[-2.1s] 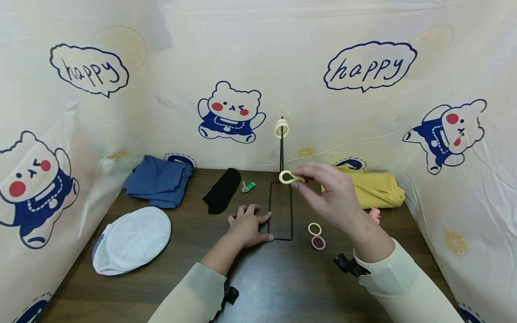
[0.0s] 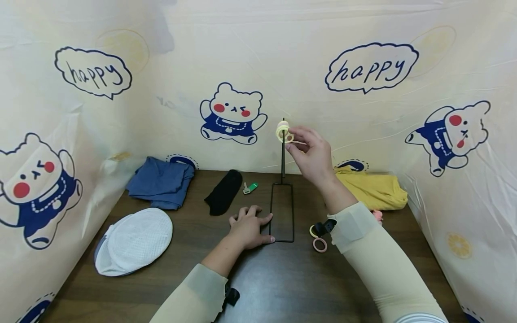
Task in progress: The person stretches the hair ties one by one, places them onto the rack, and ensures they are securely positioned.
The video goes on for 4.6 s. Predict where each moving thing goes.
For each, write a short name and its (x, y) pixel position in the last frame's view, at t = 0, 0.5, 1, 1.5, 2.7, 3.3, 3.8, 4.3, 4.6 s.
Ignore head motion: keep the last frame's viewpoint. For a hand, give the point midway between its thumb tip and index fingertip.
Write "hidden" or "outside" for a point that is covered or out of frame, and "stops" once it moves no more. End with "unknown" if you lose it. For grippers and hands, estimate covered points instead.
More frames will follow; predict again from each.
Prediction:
yellow hair tie: (313, 231) (313, 231) (313, 231) (313, 231) (313, 231) (313, 231) (315, 226) (314, 215) (307, 207)
right hand: (279, 138) (285, 149) (293, 168) (303, 190) (312, 225) (309, 229) (308, 225) (307, 214) (302, 207)

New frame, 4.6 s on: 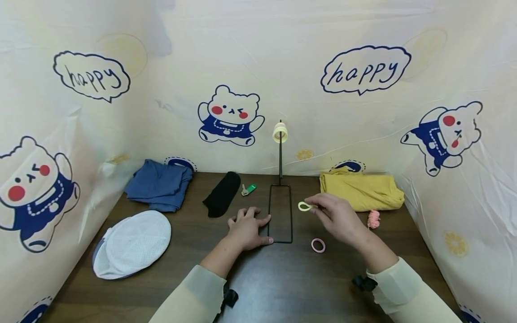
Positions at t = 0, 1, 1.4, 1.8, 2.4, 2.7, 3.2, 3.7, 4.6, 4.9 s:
yellow hair tie: (305, 206) (291, 188) (285, 181) (285, 176) (285, 164) (285, 154) (279, 140) stops
right hand: (300, 207) (289, 192) (283, 185) (283, 179) (283, 167) (279, 159) (273, 145) (280, 159) (300, 214) (305, 227)

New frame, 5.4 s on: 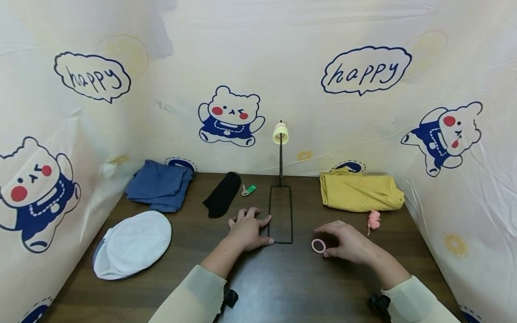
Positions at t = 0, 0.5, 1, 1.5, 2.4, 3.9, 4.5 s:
pink hair tie: (318, 246) (318, 246) (318, 247) (315, 245) (304, 222) (286, 176) (283, 156)
right hand: (312, 242) (313, 244) (313, 249) (314, 248) (304, 224) (288, 179) (282, 163)

